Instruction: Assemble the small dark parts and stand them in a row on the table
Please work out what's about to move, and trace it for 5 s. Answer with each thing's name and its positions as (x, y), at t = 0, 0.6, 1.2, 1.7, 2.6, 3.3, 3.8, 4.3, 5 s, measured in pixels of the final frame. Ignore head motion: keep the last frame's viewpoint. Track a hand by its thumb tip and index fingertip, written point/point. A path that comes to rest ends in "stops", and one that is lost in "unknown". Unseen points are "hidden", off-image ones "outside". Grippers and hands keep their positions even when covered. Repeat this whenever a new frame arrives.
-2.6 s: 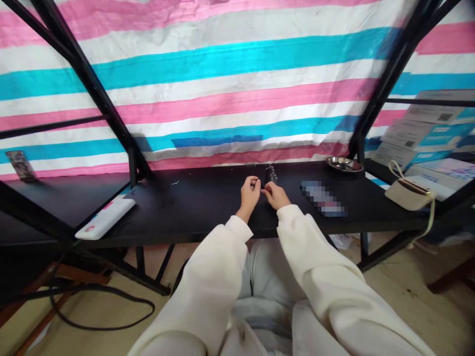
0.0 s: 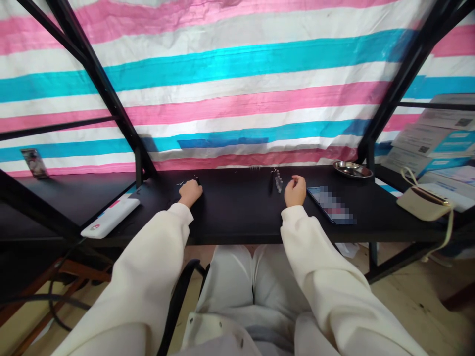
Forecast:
black pen with silver tip: hidden hidden hidden hidden (259, 192) (256, 193) (253, 192) (254, 192) (209, 181)
left hand: (203, 186)/(197, 187) (264, 192)/(270, 181) (266, 190)/(265, 188) (238, 186)/(237, 185) (247, 191)/(245, 188) (249, 192)/(249, 192) (247, 190)/(247, 191) (255, 193)/(252, 194) (215, 183)/(212, 185)
right hand: (293, 182)/(291, 176) (281, 191)/(283, 188) (279, 192)/(282, 190) (278, 192)/(281, 192) (265, 194)/(265, 194) (263, 194)/(262, 194) (259, 194)/(260, 196) (257, 194)/(258, 195) (256, 198)/(253, 196)

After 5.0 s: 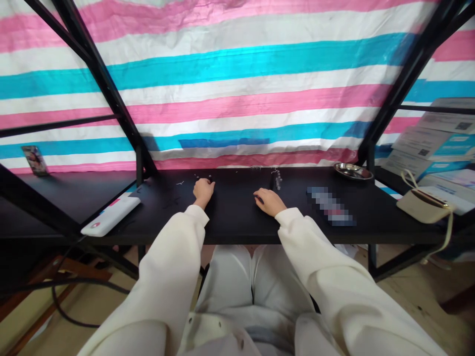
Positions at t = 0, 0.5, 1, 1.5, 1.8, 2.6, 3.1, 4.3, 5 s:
left hand: (215, 183)/(213, 185) (207, 186)/(204, 187) (207, 186)/(201, 186) (207, 186)/(201, 186) (207, 185)/(200, 186) (267, 191)/(273, 177) (265, 187)/(264, 186) (240, 188)/(239, 187) (240, 186)/(240, 185)
right hand: (257, 198)/(254, 196) (257, 198)/(253, 197) (258, 197)/(254, 196) (258, 197)/(254, 196) (260, 195)/(257, 195) (278, 191)/(282, 189) (276, 189)/(281, 188) (250, 194)/(251, 195) (250, 194)/(251, 195)

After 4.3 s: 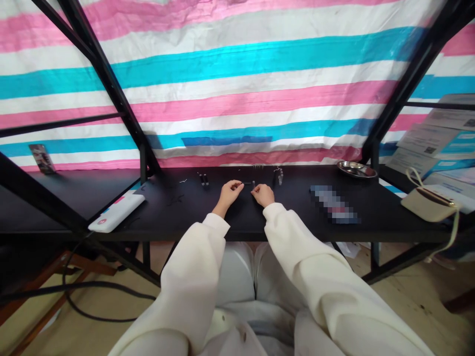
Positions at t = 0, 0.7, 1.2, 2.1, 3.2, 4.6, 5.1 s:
black pen with silver tip: (254, 186) (252, 185) (252, 187) (248, 185) (212, 179) (217, 181) (220, 179)
left hand: (243, 185)/(242, 184) (243, 184)/(242, 183) (247, 186)/(249, 178) (248, 186)/(248, 185) (215, 183)/(213, 184) (214, 183)/(209, 185) (217, 183)/(217, 182)
right hand: (252, 192)/(253, 193) (253, 192)/(253, 192) (253, 191)/(254, 191) (249, 189)/(251, 191) (249, 192)/(248, 191) (269, 182)/(267, 184) (266, 183)/(264, 185)

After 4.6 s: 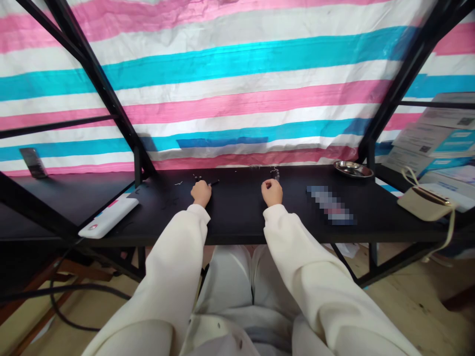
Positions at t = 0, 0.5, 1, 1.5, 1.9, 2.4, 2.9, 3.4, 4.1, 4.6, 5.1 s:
black pen with silver tip: hidden hidden hidden hidden hidden hidden hidden hidden (276, 181) (256, 186) (256, 186)
left hand: (210, 186)/(205, 187) (213, 185)/(214, 185) (209, 187)/(207, 186) (209, 187)/(206, 187) (209, 187)/(204, 187) (230, 192)/(228, 194) (266, 188)/(271, 174) (261, 183)/(263, 181) (239, 186)/(239, 184) (241, 187)/(242, 185) (243, 188)/(245, 185)
right hand: (265, 184)/(263, 186) (263, 185)/(260, 187) (262, 185)/(260, 188) (262, 186)/(260, 187) (262, 187)/(261, 190) (270, 192)/(269, 192) (275, 189)/(277, 187) (274, 188)/(278, 186) (275, 187)/(277, 185) (259, 189)/(258, 189) (261, 188)/(259, 189)

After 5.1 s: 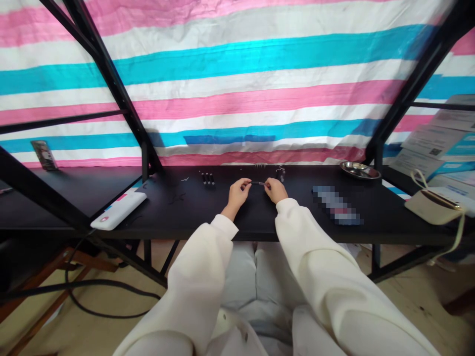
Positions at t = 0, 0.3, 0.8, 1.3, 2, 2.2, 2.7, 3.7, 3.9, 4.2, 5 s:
black pen with silver tip: (262, 184) (261, 183) (260, 182) (261, 185) (255, 184) (235, 179) (218, 179) stops
left hand: (250, 185)/(251, 182) (250, 184)/(250, 182) (252, 188)/(256, 181) (255, 193)/(256, 175) (256, 185)/(253, 186) (240, 182)/(238, 183) (221, 182)/(219, 184) (230, 187)/(227, 191) (237, 188)/(234, 194) stops
right hand: (267, 186)/(265, 187) (267, 186)/(265, 186) (265, 186)/(264, 186) (260, 186)/(262, 188) (257, 188)/(256, 188) (256, 189)/(255, 186) (258, 189)/(257, 185) (282, 185)/(283, 183) (283, 185)/(284, 184) (282, 182)/(283, 181) (275, 179)/(274, 177)

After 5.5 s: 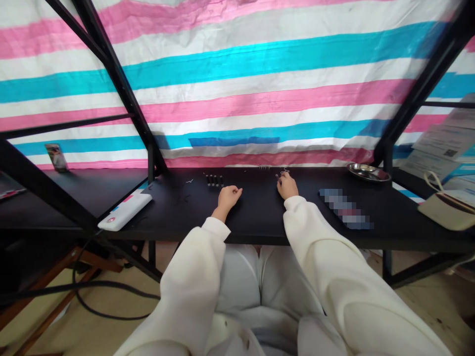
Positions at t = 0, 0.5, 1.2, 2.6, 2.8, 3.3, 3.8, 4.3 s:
dark pen barrel: (282, 177) (275, 177) (261, 185) stops
left hand: (241, 190)/(238, 196) (247, 188)/(245, 185) (262, 190)/(263, 186) (252, 181)/(251, 184) (252, 181)/(252, 183) (248, 179)/(253, 180) (253, 182)/(252, 181) (252, 181)/(251, 182)
right hand: (279, 181)/(278, 181) (272, 179)/(270, 178) (262, 184)/(262, 185) (264, 190)/(260, 190) stops

